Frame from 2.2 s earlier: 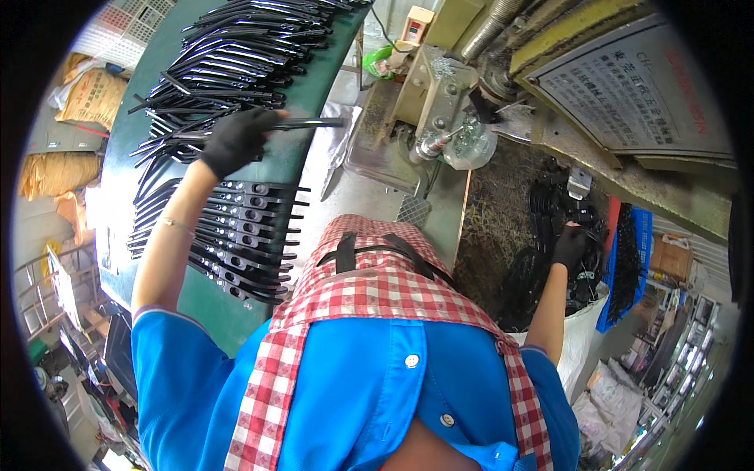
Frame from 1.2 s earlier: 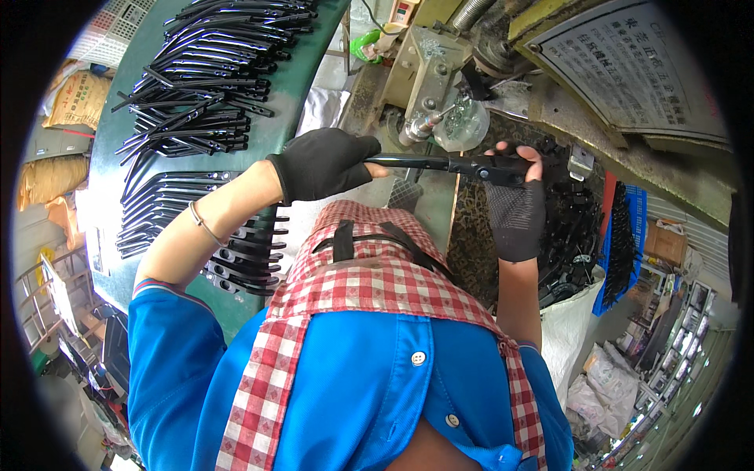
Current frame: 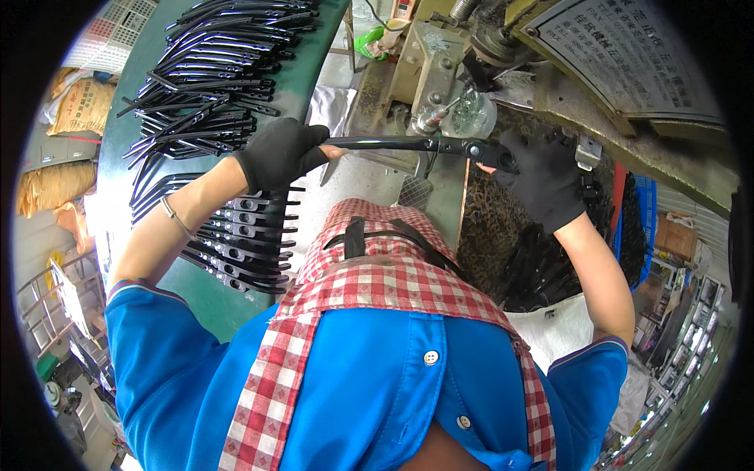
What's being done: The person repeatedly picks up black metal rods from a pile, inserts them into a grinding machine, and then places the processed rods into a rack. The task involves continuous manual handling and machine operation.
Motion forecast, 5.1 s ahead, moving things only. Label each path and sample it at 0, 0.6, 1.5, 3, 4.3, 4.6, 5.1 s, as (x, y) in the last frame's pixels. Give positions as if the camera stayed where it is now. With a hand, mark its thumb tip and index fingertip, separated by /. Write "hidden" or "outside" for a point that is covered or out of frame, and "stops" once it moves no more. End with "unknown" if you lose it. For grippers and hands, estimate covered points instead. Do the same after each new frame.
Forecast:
bent black metal wiper arm: (309, 144) (313, 82) (327, 69) hidden hidden hidden hidden
short black wiper arm head: (495, 155) (503, 118) (492, 125) hidden hidden hidden hidden
bent black metal wiper arm: hidden hidden hidden hidden (329, 144) (320, 119) (341, 93)
short black wiper arm head: hidden hidden hidden hidden (518, 167) (498, 156) (504, 119)
left hand: (337, 155)/(312, 155) (345, 93)/(321, 87) (371, 88)/(375, 73) (189, 150)/(191, 131) (376, 156)/(352, 145) (375, 134)/(345, 125) (389, 100)/(365, 92)
right hand: (488, 175)/(498, 146) (491, 132)/(503, 102) (456, 170)/(458, 160) (465, 92)/(465, 83) (519, 155)/(514, 156) (509, 140)/(494, 165) (517, 110)/(510, 118)

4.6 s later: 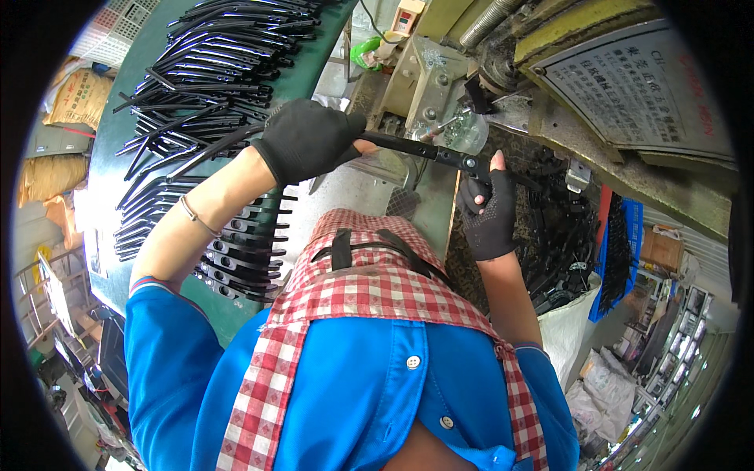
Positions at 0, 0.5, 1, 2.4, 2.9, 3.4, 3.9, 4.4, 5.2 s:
bent black metal wiper arm: (318, 130) (340, 105) (341, 95) (203, 210) hidden hidden hidden hidden hidden
short black wiper arm head: (489, 172) (496, 137) (479, 140) (293, 203) hidden hidden hidden hidden hidden
bent black metal wiper arm: hidden hidden hidden hidden hidden (182, 126) (349, 144) (334, 132) (330, 112)
short black wiper arm head: hidden hidden hidden hidden hidden (514, 256) (528, 205) (508, 175) (499, 162)
left hand: (371, 148)/(342, 137) (386, 114)/(363, 105) (386, 114)/(374, 101) (216, 207)/(228, 195) (169, 174)/(168, 151) (188, 130)/(192, 117) (387, 166)/(392, 146) (384, 150)/(380, 129) (374, 133)/(368, 116)
right hand: (500, 157)/(485, 181) (509, 129)/(502, 136) (499, 131)/(481, 141) (486, 128)/(487, 123) (453, 112)/(457, 111) (500, 261)/(512, 263) (523, 205)/(529, 191) (509, 175)/(506, 162) (515, 150)/(489, 158)

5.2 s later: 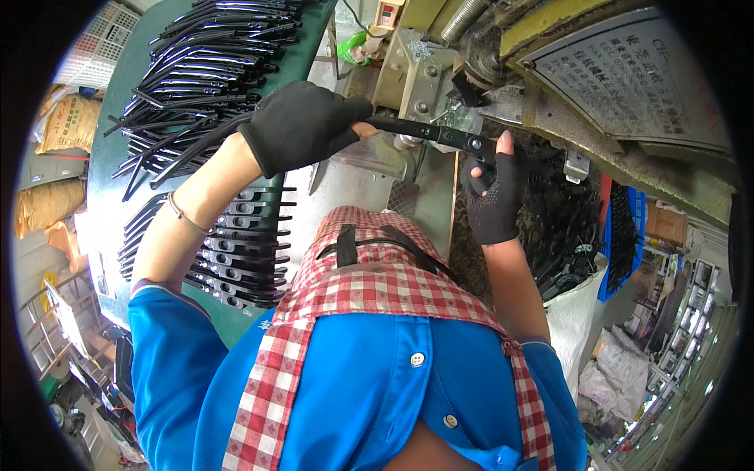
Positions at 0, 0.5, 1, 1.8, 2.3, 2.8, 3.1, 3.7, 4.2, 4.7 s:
bent black metal wiper arm: (318, 118) (331, 102) (336, 91) (326, 89) (275, 137) (192, 219) hidden hidden hidden hidden
short black wiper arm head: (495, 152) (489, 130) (488, 123) (478, 135) (447, 132) (273, 209) hidden hidden hidden hidden
bent black metal wiper arm: hidden hidden hidden hidden hidden hidden hidden (178, 146) (171, 141) (166, 167)
left hand: (365, 134)/(357, 117) (375, 112)/(370, 95) (383, 107)/(371, 95) (371, 112)/(365, 93) (337, 143)/(348, 125) (187, 227)/(186, 219) (182, 182)/(181, 169) (186, 146)/(183, 136) (178, 142)/(180, 130) (189, 156)/(192, 132)
right hand: (510, 138)/(484, 148) (504, 122)/(493, 121) (500, 116)/(496, 125) (451, 135)/(450, 137) (444, 121)/(452, 119) (451, 121)/(458, 120) (460, 119)/(461, 121) (459, 115)/(460, 110) (470, 113)/(465, 107) (532, 136)/(542, 128)

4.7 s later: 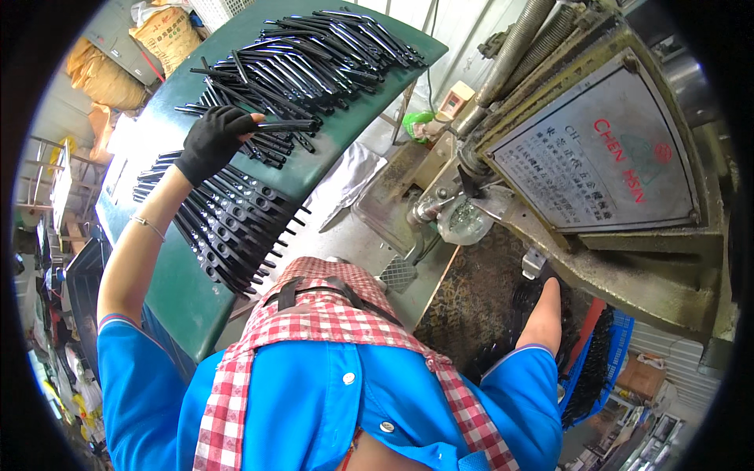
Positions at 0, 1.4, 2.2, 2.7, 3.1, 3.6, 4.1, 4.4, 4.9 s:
bent black metal wiper arm: (226, 130) (326, 184) (345, 179) (376, 140) (386, 130) (388, 140) (377, 134) (374, 134) (304, 149)
short black wiper arm head: hidden (464, 267) (466, 251) (485, 223) (488, 227) (490, 226) (473, 232) (479, 232) (439, 209)
left hand: (247, 133)/(260, 117) (353, 206)/(345, 189) (378, 209)/(369, 191) (405, 170)/(399, 154) (410, 168)/(410, 151) (418, 173)/(414, 158) (394, 164)/(406, 152) (394, 166)/(400, 152) (345, 175)/(360, 165)
right hand: (535, 257)/(547, 253) (472, 271)/(468, 263) (462, 250)/(470, 251) (484, 224)/(494, 209) (488, 222)/(496, 212) (487, 217)/(494, 213) (472, 238)/(479, 239) (444, 241)/(447, 239) (462, 215)/(468, 212)

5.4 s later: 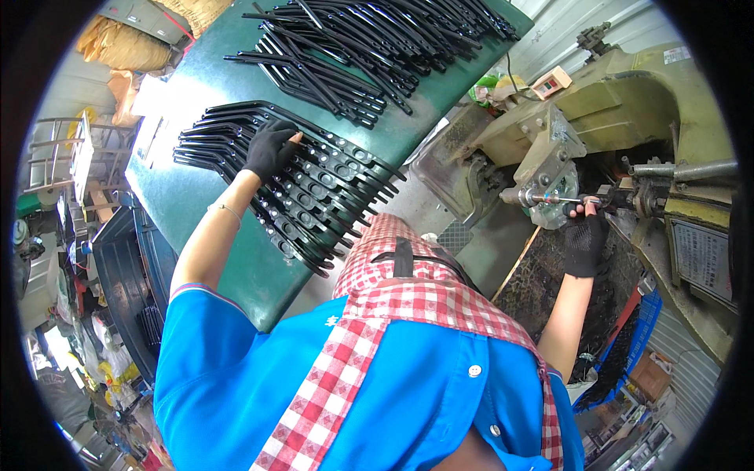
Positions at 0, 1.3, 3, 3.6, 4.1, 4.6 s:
bent black metal wiper arm: hidden (353, 83) (498, 128) (492, 126) (497, 109) (496, 117)
short black wiper arm head: hidden (572, 252) (591, 224) (570, 222) (579, 230) (580, 228)
left hand: (296, 141)/(299, 131) (317, 110)/(309, 98) (463, 104)/(442, 93) (472, 101)/(453, 90) (516, 146)/(525, 139) (524, 160)/(541, 148)
right hand: (587, 201)/(586, 197) (565, 254)/(575, 244) (592, 223)/(591, 216) (575, 213)/(573, 202) (536, 243)/(536, 243) (537, 201)/(540, 196)

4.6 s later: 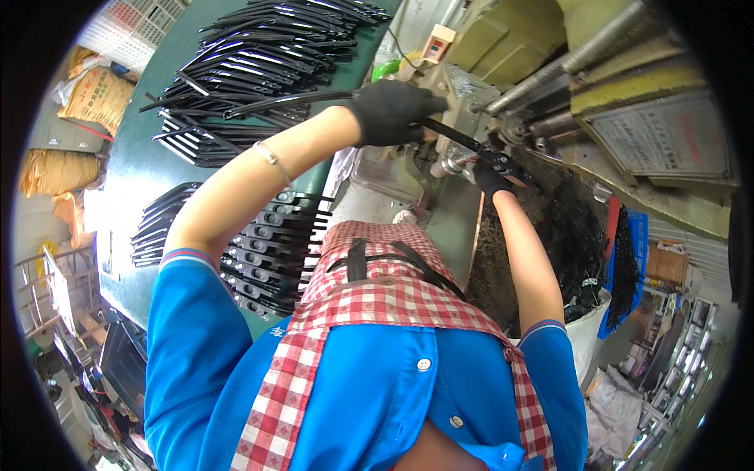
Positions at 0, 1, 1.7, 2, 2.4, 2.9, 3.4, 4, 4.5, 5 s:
bent black metal wiper arm: (383, 105) (233, 188) hidden hidden hidden hidden hidden hidden hidden hidden
short black wiper arm head: (514, 168) (310, 198) hidden hidden hidden hidden hidden hidden hidden hidden
bent black metal wiper arm: hidden hidden (222, 156) (272, 144) (378, 147) (368, 163) (379, 156) (403, 106) (404, 96) (386, 99)
short black wiper arm head: hidden hidden hidden (521, 228) (509, 205) (513, 212) (509, 192) (514, 165) (513, 167) (515, 173)
left hand: (427, 132)/(440, 111) (245, 179)/(242, 172) (231, 164)/(239, 148) (287, 150)/(298, 132) (404, 167)/(416, 150) (413, 183)/(399, 173) (433, 172)/(408, 169) (451, 131)/(421, 122) (447, 141)/(446, 124) (420, 128)/(424, 111)
right hand: (472, 159)/(474, 154) (498, 150)/(498, 144) (508, 190)/(511, 186) (516, 231)/(526, 217) (504, 218)/(512, 193) (493, 224)/(506, 201) (493, 200)/(506, 181) (494, 178)/(505, 166) (494, 176)/(511, 162) (470, 205)/(472, 202)

